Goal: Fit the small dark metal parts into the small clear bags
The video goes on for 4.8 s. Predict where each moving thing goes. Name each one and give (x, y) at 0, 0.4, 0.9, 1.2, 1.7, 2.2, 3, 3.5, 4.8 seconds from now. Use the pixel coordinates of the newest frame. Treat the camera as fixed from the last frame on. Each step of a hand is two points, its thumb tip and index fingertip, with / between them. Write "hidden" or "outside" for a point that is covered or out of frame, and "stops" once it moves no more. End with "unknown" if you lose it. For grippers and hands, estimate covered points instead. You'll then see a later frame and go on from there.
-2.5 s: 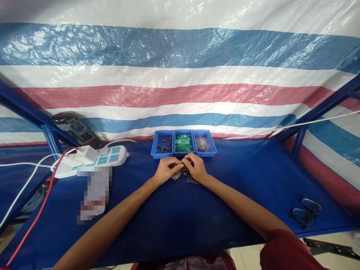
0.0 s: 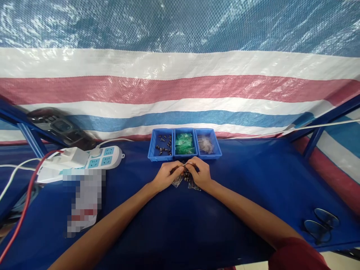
right hand: (188, 164)/(186, 167) (187, 165)/(185, 166) (187, 166)/(186, 168) (187, 165)/(187, 168) (185, 164)/(186, 169) (186, 166)/(187, 171) (186, 167)/(189, 175) (186, 166)/(190, 174) (185, 172)/(186, 179)

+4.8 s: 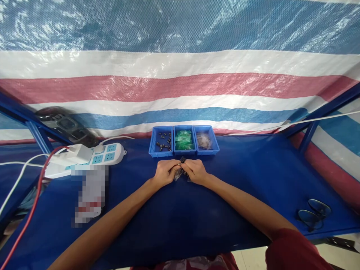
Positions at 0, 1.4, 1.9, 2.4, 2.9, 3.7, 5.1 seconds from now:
right hand: (183, 165)/(186, 173) (187, 160)/(185, 159) (188, 158)/(186, 158) (187, 160)/(182, 159) (188, 160)/(183, 160) (185, 161)/(183, 164) (183, 162)/(183, 164)

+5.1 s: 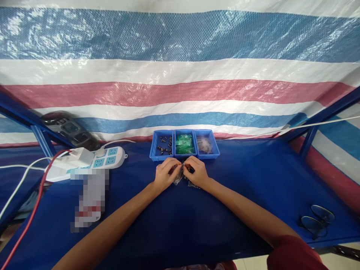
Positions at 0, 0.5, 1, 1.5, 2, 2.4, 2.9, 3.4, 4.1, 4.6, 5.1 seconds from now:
right hand: (184, 166)/(184, 169) (186, 165)/(183, 164) (182, 168)/(183, 173) (186, 165)/(182, 165) (186, 166)/(181, 163) (184, 167)/(181, 163) (188, 163)/(182, 161) (187, 164)/(184, 164) stops

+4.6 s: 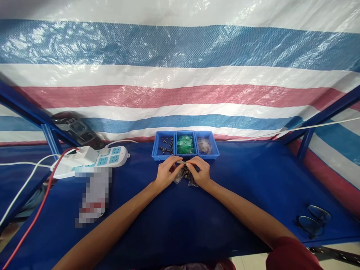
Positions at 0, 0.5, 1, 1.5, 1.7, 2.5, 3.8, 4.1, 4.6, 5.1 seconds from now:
small clear zip bag: (183, 163) (182, 165) (196, 143) (205, 146) stops
small clear zip bag: (193, 182) (193, 182) (193, 182) (193, 182) (193, 182) (196, 181) (184, 164) stops
left hand: (182, 166)/(183, 161) (179, 164)/(180, 160) (179, 163)/(178, 156) (179, 162)/(179, 158) (179, 162)/(180, 159) (179, 163)/(180, 160) (183, 166)/(183, 164) (183, 167)/(182, 166) stops
right hand: (189, 164)/(186, 165) (186, 164)/(185, 165) (201, 145)/(200, 148) (198, 161)/(198, 164) (198, 166)/(199, 168) (199, 175)/(199, 177) (186, 164)/(186, 167) stops

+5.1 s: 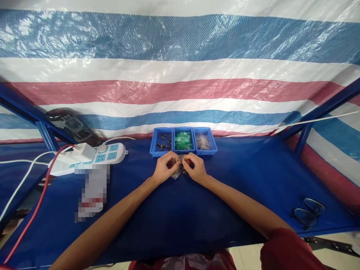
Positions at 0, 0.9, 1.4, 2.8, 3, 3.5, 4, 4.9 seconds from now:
left hand: (181, 162)/(178, 163) (182, 162)/(182, 161) (181, 159)/(180, 158) stops
right hand: (184, 161)/(185, 164) (186, 158)/(184, 158) (186, 157)/(183, 156) (185, 157)/(182, 157) stops

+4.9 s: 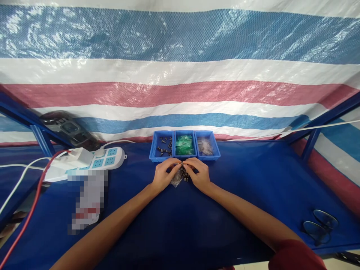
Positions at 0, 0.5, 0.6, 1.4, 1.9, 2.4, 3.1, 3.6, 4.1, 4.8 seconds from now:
left hand: (179, 167)/(180, 164) (180, 166)/(181, 163) (180, 166)/(181, 163) (182, 166)/(183, 164) (181, 166)/(182, 166) (180, 165)/(180, 172) (182, 167)/(182, 164) stops

